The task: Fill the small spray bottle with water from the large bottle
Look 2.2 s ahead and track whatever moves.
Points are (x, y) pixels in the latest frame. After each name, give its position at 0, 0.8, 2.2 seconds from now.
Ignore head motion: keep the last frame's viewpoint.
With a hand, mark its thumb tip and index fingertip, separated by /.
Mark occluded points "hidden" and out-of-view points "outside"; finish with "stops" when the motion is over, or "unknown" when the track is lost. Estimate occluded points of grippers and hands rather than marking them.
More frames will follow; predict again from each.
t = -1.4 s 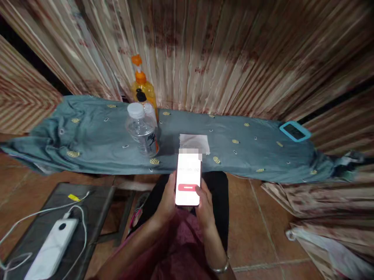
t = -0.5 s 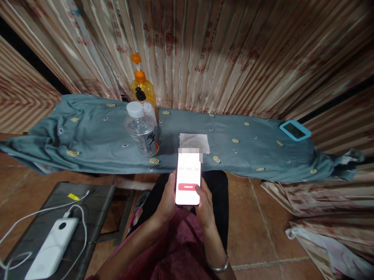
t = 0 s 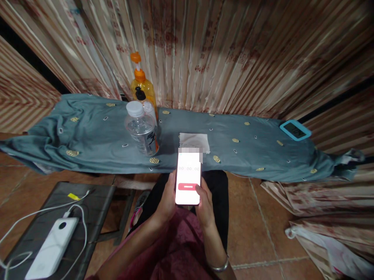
smartphone: (188, 177) (189, 177) (187, 168)
left hand: (174, 172)/(187, 172) (174, 171)/(187, 171) (176, 165)/(186, 164)
right hand: (194, 184)/(190, 175) (196, 182)/(191, 174) (183, 188)/(200, 172)

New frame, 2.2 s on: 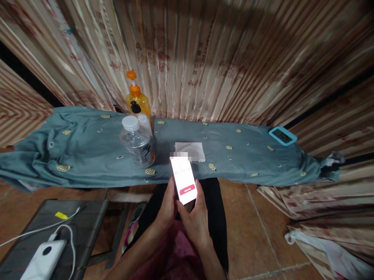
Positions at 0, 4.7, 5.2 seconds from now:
smartphone: (184, 179) (272, 148) (272, 148)
large clear water bottle: (139, 145) (138, 145) (143, 157)
left hand: (173, 176)/(183, 174) (151, 156)/(137, 148) (156, 163)/(145, 157)
right hand: (180, 200)/(197, 181) (171, 182)/(168, 185) (98, 121)/(122, 119)

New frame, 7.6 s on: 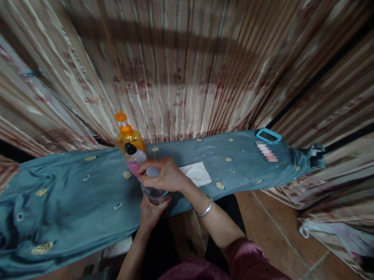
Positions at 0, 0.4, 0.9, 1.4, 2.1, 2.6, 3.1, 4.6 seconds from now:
white bottle cap: (153, 172) (157, 171) (152, 175) (146, 176) (143, 182) (145, 182) (153, 162) (225, 172)
small clear spray bottle with pink label: (136, 162) (136, 162) (136, 162) (136, 162) (136, 162) (136, 162) (136, 162) (132, 170)
right hand: (137, 177)/(136, 176) (134, 179)/(149, 161) (135, 180)/(149, 155) (146, 183)/(142, 162) (152, 181)/(153, 173) (153, 181)/(145, 170) (154, 169)/(153, 159) (135, 161)/(136, 150)

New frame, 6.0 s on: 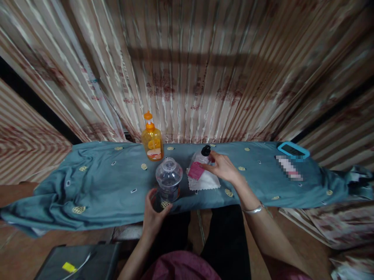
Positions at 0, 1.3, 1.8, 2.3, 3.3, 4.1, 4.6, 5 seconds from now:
small clear spray bottle with pink label: (198, 166) (208, 167) (207, 168) (206, 168) (207, 167) (208, 165) (208, 166) (208, 168)
black spray nozzle: (206, 151) (215, 154) (213, 153) (213, 153) (214, 153) (234, 159) (230, 179) (230, 177)
left hand: (171, 202)/(156, 190) (212, 171)/(205, 165) (210, 171)/(204, 162) (209, 172)/(203, 162) (210, 172)/(204, 163) (210, 173)/(205, 163) (211, 174)/(202, 160) (209, 182)/(194, 161)
right hand: (200, 164)/(205, 161) (207, 156)/(208, 156) (207, 154)/(211, 153) (207, 156)/(207, 154) (208, 158)/(209, 147) (231, 158)/(228, 156) (225, 176)/(228, 174) (225, 178)/(229, 172)

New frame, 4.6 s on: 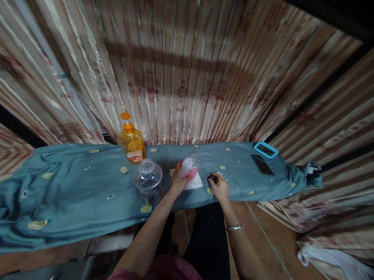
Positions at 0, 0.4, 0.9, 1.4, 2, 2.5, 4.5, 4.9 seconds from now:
large clear water bottle: (149, 183) (149, 183) (149, 183) (150, 182) (178, 219) (202, 217) (221, 202) (214, 196)
left hand: (194, 175)/(185, 162) (192, 183)/(177, 163) (151, 207)/(138, 195) (160, 190)/(146, 177) (191, 241)/(185, 211) (173, 204)/(171, 171) (174, 186)/(179, 181) (197, 172)/(192, 154)
right hand: (208, 176)/(210, 174) (207, 178)/(212, 172) (187, 204)/(190, 195) (165, 225)/(165, 214) (206, 229)/(186, 221) (217, 244)/(199, 226) (232, 226)/(219, 211) (227, 216)/(217, 207)

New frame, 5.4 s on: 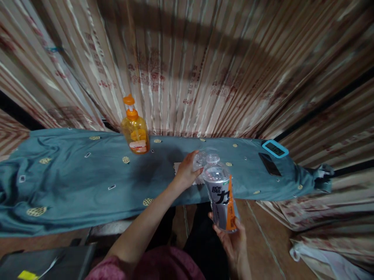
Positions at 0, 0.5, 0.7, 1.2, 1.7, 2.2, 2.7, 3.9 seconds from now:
large clear water bottle: (220, 194) (223, 197) (223, 197) (225, 199) (226, 201) stops
right hand: (233, 216)/(224, 207) (235, 219)/(227, 209) (235, 219)/(226, 209) (239, 220)/(230, 210) (243, 223)/(233, 215) (244, 226)/(233, 216) (247, 233)/(235, 220) (246, 239)/(243, 220)

